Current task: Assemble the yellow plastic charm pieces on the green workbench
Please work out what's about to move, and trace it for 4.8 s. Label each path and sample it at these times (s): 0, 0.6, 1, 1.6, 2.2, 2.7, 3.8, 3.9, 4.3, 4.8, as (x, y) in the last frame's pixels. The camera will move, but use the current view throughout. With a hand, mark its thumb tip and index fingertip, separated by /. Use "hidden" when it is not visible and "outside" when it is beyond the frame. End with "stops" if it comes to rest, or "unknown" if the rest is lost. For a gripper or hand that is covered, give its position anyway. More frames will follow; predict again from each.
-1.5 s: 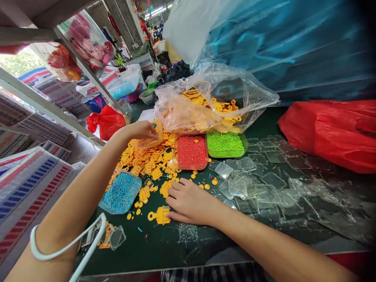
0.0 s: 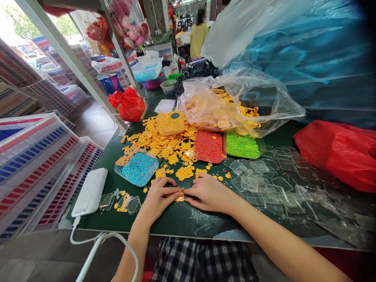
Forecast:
left hand: (181, 193)/(184, 191) (180, 192)/(184, 189) (178, 188)/(182, 184) (177, 187)/(182, 183) (183, 120)/(180, 118) (201, 142)/(200, 144) (208, 143)/(205, 142) (211, 141)/(208, 139) (189, 175)/(188, 176) (181, 196)/(183, 196)
right hand: (186, 199)/(190, 198) (185, 198)/(190, 197) (185, 199)/(190, 198) (185, 200)/(191, 198) (184, 191)/(190, 190) (186, 189)/(191, 189) (186, 187)/(189, 186) (187, 187)/(189, 186) (190, 196)/(187, 195) (190, 202)/(187, 203)

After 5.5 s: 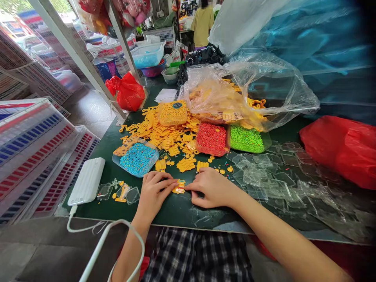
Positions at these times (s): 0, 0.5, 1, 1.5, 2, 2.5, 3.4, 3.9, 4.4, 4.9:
left hand: (176, 183)/(178, 183) (178, 185)/(176, 187) (181, 186)/(181, 188) (180, 185)/(180, 188) (194, 178)/(193, 178) (197, 166)/(191, 168) (237, 143)/(241, 141) (253, 137)/(249, 136) (186, 184)/(186, 184) (182, 193)/(185, 190)
right hand: (192, 193)/(189, 195) (192, 193)/(192, 196) (192, 193)/(193, 196) (194, 191)/(197, 194) (203, 174)/(206, 178) (203, 166)/(204, 169) (199, 165)/(199, 166) (198, 165)/(200, 166) (197, 188)/(193, 189) (193, 195)/(187, 198)

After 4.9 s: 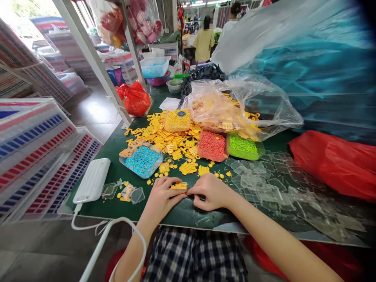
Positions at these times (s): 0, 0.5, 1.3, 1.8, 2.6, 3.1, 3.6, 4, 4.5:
clear plastic cover: hidden hidden hidden hidden hidden hidden (226, 170) (205, 183) (182, 186)
left hand: (184, 193)/(187, 192) (182, 190)/(185, 188) (181, 190)/(187, 188) (183, 193)/(189, 193) (176, 189)/(181, 184) (174, 187)/(178, 185) (176, 188)/(181, 186) (178, 188)/(182, 182) (179, 194)/(180, 181)
right hand: (195, 196)/(189, 199) (196, 196)/(191, 199) (184, 192)/(189, 191) (184, 194)/(185, 195) (224, 147)/(223, 147) (239, 174)/(245, 169) (224, 175)/(226, 166) (200, 181)/(202, 185) (177, 190)/(184, 186)

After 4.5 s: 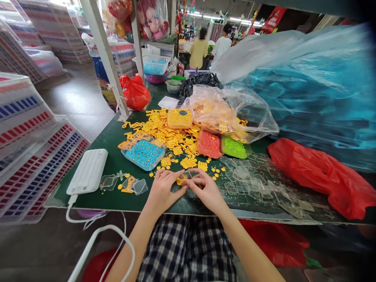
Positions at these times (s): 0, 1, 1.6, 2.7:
right hand: (185, 180)/(188, 177) (184, 187)/(183, 175) (186, 185)/(183, 171) (186, 184)/(184, 174)

